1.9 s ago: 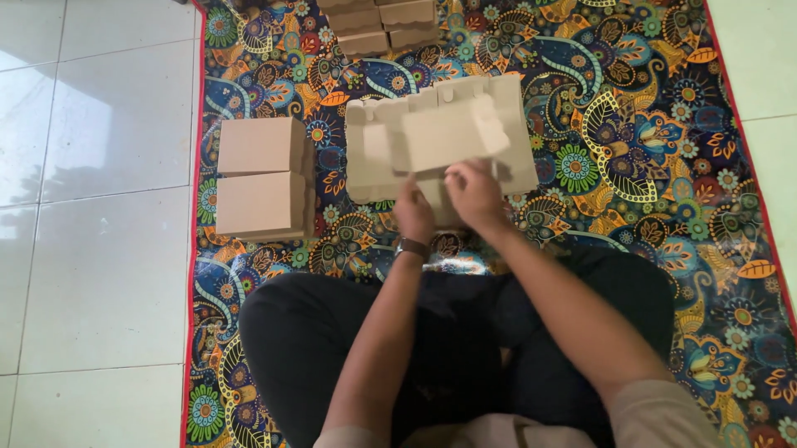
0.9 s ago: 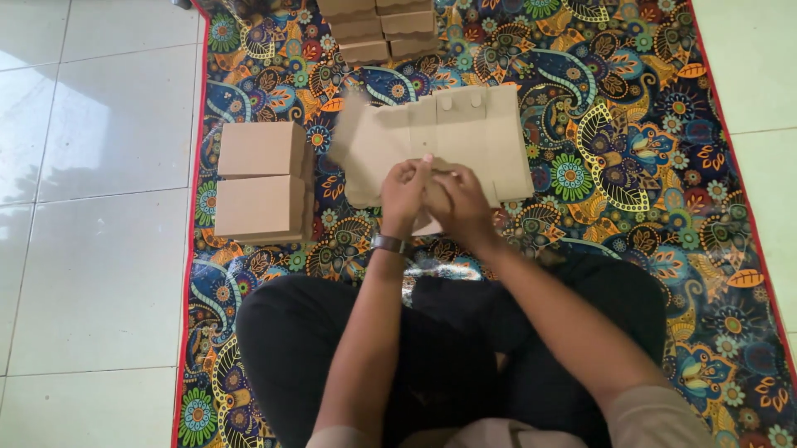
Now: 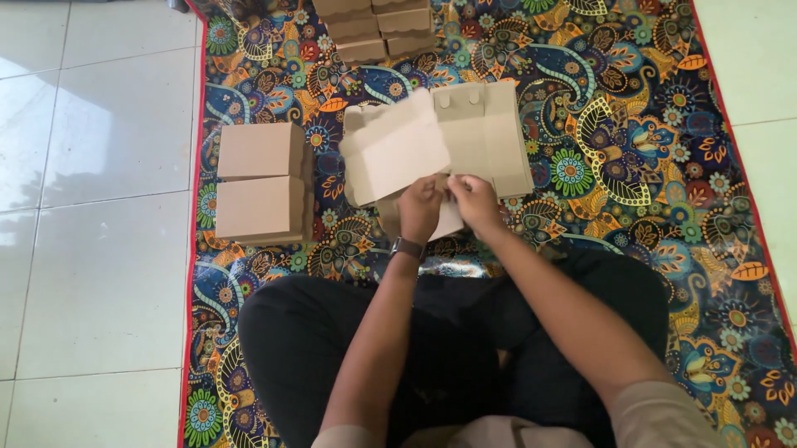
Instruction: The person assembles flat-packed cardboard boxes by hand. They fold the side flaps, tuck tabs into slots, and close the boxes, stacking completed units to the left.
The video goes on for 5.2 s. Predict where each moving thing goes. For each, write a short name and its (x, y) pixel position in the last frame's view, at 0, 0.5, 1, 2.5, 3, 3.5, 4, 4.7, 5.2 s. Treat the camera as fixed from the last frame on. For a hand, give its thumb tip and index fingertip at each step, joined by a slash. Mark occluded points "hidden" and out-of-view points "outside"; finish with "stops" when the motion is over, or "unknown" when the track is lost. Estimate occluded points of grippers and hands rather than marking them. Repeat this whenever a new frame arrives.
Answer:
brown cardboard box with scalloped lid: (405, 177) (411, 179) (410, 179) (416, 182) (429, 175) (450, 174) (465, 171) stops
left hand: (444, 191)/(440, 179) (442, 193)/(444, 183) (442, 196)/(444, 182) (445, 192)/(444, 184) (377, 154)/(361, 158) (408, 173)/(408, 155) (433, 169)/(436, 151) (442, 165)/(443, 164) (442, 164)/(442, 165)
right hand: (446, 181)/(447, 187) (454, 186)/(457, 199) (453, 188)/(456, 197) (449, 191)/(456, 188) (470, 174)/(471, 166) (450, 165)/(468, 165) (471, 157)/(473, 153) (457, 163)/(456, 165) (450, 168)/(449, 170)

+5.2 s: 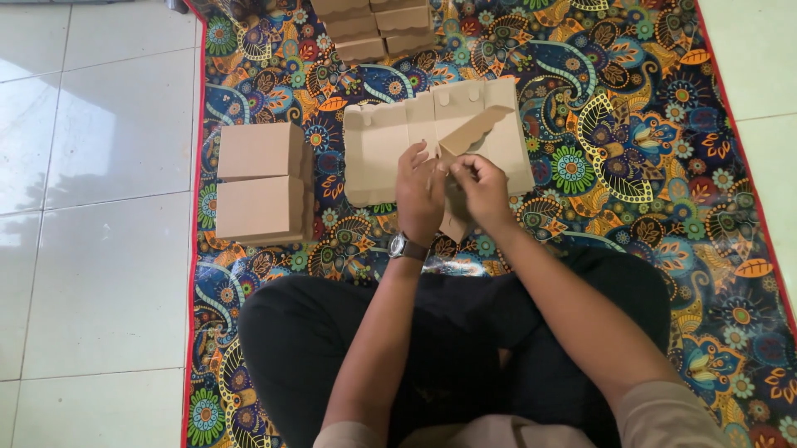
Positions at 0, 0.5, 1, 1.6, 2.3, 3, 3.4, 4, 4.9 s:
brown cardboard box with scalloped lid: (460, 168) (459, 167) (460, 173) (476, 181) (452, 183) (431, 172) (419, 178) (420, 176) (429, 170)
left hand: (442, 163)/(442, 164) (445, 165)/(444, 165) (446, 165)/(444, 161) (463, 169)/(439, 140) (406, 168)/(404, 145) (430, 158)/(401, 157) (432, 168)/(423, 163) (434, 171)/(431, 167) (448, 171)/(441, 166)
right hand: (451, 167)/(449, 169) (450, 171)/(455, 171) (448, 174)/(450, 172) (451, 166)/(448, 169) (436, 176)/(445, 178) (474, 157)/(474, 149) (459, 167)/(449, 158) (456, 164)/(455, 158) (451, 165)/(454, 166)

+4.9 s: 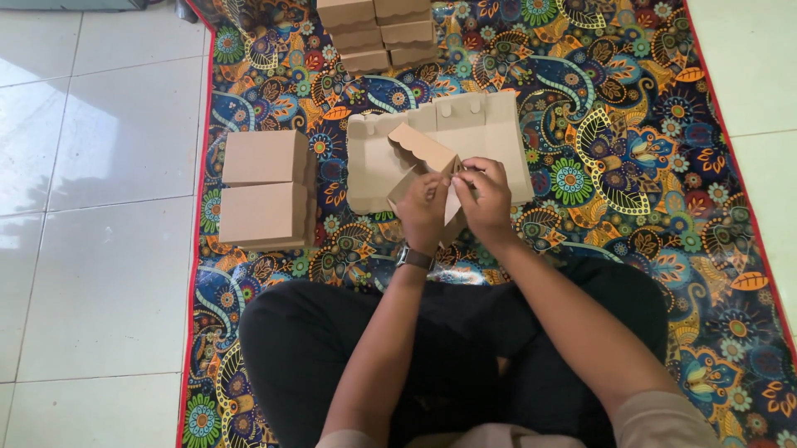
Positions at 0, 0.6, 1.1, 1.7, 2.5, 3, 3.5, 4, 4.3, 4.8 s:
brown cardboard box with scalloped lid: (431, 180) (430, 180) (430, 181) (430, 180) (449, 186) (447, 190) (445, 194) (441, 197) (437, 197) (435, 170)
left hand: (449, 182)/(443, 177) (449, 181)/(446, 178) (449, 181)/(446, 175) (481, 192)/(459, 167) (415, 193)/(404, 163) (403, 191)/(405, 162) (397, 192)/(404, 170) (400, 200)/(403, 184) (395, 210)/(402, 213) (454, 202)/(436, 178)
right hand: (454, 176)/(456, 177) (452, 177)/(454, 175) (454, 177)/(456, 175) (457, 174)/(462, 173) (489, 170)/(495, 147) (498, 174)/(489, 154) (499, 182)/(485, 162) (496, 206)/(470, 180) (489, 211)/(467, 180) (456, 202)/(469, 169)

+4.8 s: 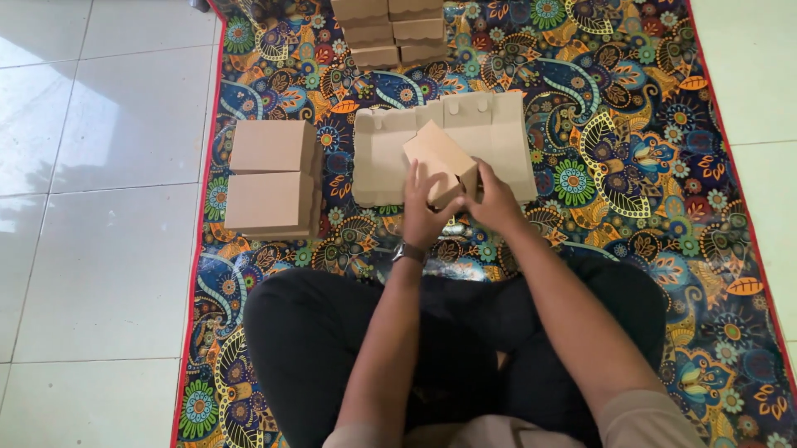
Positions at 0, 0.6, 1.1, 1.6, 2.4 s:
brown cardboard box with scalloped lid: (441, 164) (432, 159) (437, 164) (361, 171) (252, 191)
left hand: (459, 197)/(442, 173) (443, 192)/(424, 162) (435, 183)/(390, 161) (328, 171)/(317, 178) (222, 199)/(188, 211)
right hand: (461, 198)/(475, 165) (448, 203)/(461, 165) (449, 197)/(449, 169) (423, 216)/(422, 196) (481, 194)/(494, 164)

